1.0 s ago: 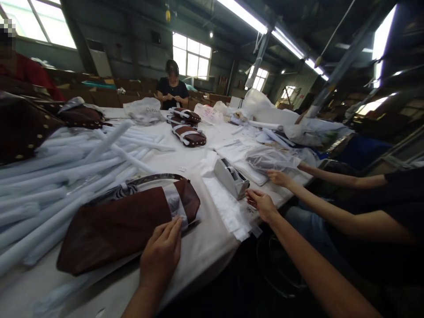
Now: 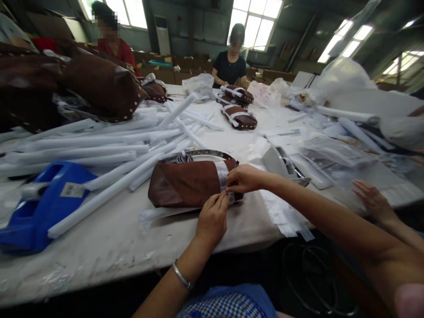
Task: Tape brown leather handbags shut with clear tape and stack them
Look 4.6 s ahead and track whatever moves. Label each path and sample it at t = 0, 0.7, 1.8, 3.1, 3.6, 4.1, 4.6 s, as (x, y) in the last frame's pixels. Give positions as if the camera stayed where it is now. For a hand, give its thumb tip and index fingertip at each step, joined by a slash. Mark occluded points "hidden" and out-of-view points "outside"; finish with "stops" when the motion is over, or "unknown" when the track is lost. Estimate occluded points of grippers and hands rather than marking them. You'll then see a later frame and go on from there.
brown leather handbag: (192, 183) (192, 183) (192, 183) (202, 182) (200, 174) (199, 177) (195, 169)
translucent white wrapping strip: (223, 174) (222, 173) (224, 179) (227, 180) (221, 162) (230, 169) (217, 155)
translucent white wrapping strip: hidden hidden hidden hidden hidden (275, 195) (256, 210)
piece of clear tape: (227, 189) (225, 190) (226, 186) (227, 189) (218, 172) (226, 179) hidden
left hand: (221, 211)/(230, 195) (220, 210)/(229, 198) (219, 212)/(229, 202) (173, 208)/(187, 196) (177, 212)/(179, 195) (170, 208)/(185, 193) (163, 205)/(170, 187)
right hand: (228, 191)/(231, 190) (226, 188)/(228, 187) (227, 164)/(233, 158) (217, 208)/(211, 213) (219, 202)/(212, 193) (271, 195)/(266, 189) (253, 221)/(247, 222)

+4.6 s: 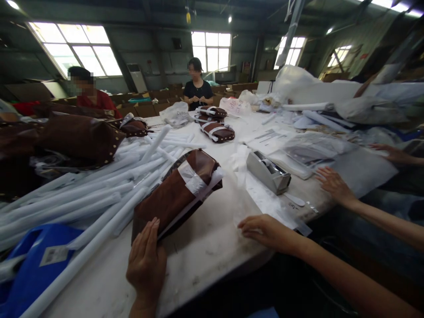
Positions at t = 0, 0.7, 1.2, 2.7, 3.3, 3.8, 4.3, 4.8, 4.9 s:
brown leather handbag: (178, 196) (174, 178) (213, 209) stops
translucent white wrapping strip: (192, 179) (185, 160) (236, 198) stops
translucent white wrapping strip: (244, 221) (211, 241) (213, 269) (180, 196) (185, 205) (187, 214) (194, 219) (192, 215) (192, 215)
left hand: (154, 242)/(156, 222) (148, 221)/(144, 204) (193, 243)/(205, 228) (197, 247)/(206, 232) (199, 245)/(205, 232) (199, 245)/(205, 232) (193, 246)/(196, 234) (194, 247)/(201, 231) (195, 247)/(202, 231)
right hand: (246, 233)/(242, 235) (189, 227)/(185, 211) (248, 229)/(254, 241) (186, 199)/(186, 198) (199, 208)/(189, 203) (201, 225)/(193, 227) (209, 242)/(198, 248) (215, 254)/(206, 249) (210, 245)/(204, 238)

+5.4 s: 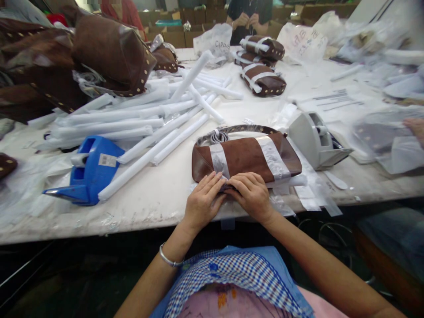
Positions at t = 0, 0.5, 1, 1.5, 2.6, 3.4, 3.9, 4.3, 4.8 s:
piece of clear tape: hidden hidden hidden hidden hidden hidden hidden (361, 145) (341, 165)
left hand: (221, 195)/(227, 179) (218, 191)/(227, 181) (218, 191)/(226, 181) (218, 190)/(226, 180) (214, 195)/(224, 184) (215, 191)/(226, 174) stops
right hand: (227, 188)/(227, 182) (239, 217)/(224, 212) (236, 220)/(223, 218) (242, 193)/(227, 191) (221, 171)/(224, 170) (297, 147)/(294, 139) unknown

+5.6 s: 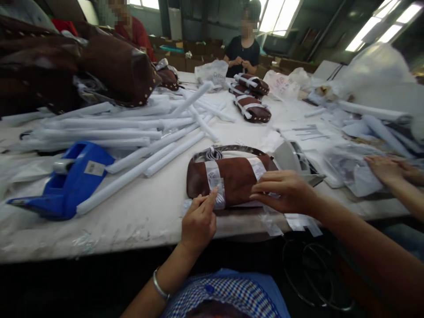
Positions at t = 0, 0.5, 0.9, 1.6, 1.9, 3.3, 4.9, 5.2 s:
translucent white wrapping strip: (215, 181) (212, 183) (213, 180) (212, 172) stops
piece of clear tape: (250, 195) (212, 187) (213, 176) stops
left hand: (208, 210)/(217, 188) (209, 210)/(216, 193) (208, 211)/(217, 192) (209, 201)/(220, 184) (229, 196)/(238, 180) (254, 194)/(265, 185) (261, 193)/(264, 179) unknown
right hand: (256, 197)/(254, 196) (214, 184)/(217, 180) (214, 154)/(218, 150) (291, 185)/(280, 181) (281, 209)/(277, 206) (267, 202)/(263, 208) (280, 219)/(268, 215) unknown

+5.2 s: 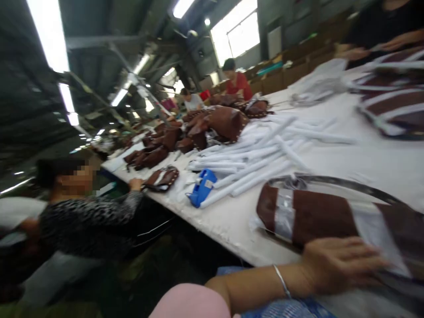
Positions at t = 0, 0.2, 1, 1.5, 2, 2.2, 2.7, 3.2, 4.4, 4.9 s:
translucent white wrapping strip: (375, 233) (374, 232) (367, 228) stops

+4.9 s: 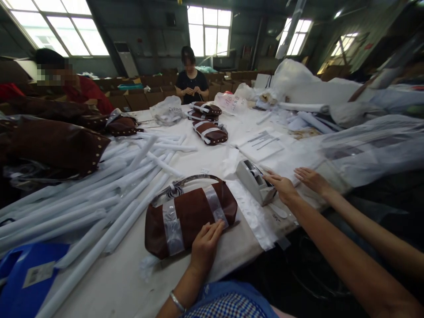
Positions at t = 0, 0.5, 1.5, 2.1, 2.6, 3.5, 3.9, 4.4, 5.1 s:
brown leather handbag: (190, 218) (190, 218) (190, 218) (190, 218) (190, 218) (203, 238) (200, 252) (202, 186) (216, 117)
translucent white wrapping strip: (215, 206) (216, 206) (213, 204) (215, 206) (215, 205) (224, 230) (229, 242) (217, 182) (225, 114)
translucent white wrapping strip: (172, 227) (172, 227) (172, 227) (172, 227) (172, 227) (168, 252) (159, 269) (166, 195) (211, 118)
piece of clear tape: (174, 232) (174, 232) (174, 232) (174, 232) (174, 232) (171, 266) (163, 293) (167, 204) hidden
piece of clear tape: (263, 175) (275, 205) (221, 222) (215, 212) (217, 214) (226, 245) (229, 262) (218, 193) hidden
left hand: (215, 233)/(224, 222) (215, 233)/(224, 223) (218, 234)/(223, 223) (218, 234)/(224, 225) (218, 234)/(225, 223) (142, 242)/(135, 228) (113, 281)/(116, 243) (103, 268)/(118, 248) (85, 176)/(71, 173)
right hand: (263, 176)/(263, 177) (279, 198)/(276, 199) (225, 223)/(228, 222) (206, 194)/(217, 187) (219, 203)/(214, 192) (241, 218)/(241, 195) (248, 236)/(233, 217) (223, 162)/(219, 163) (177, 215)/(173, 218)

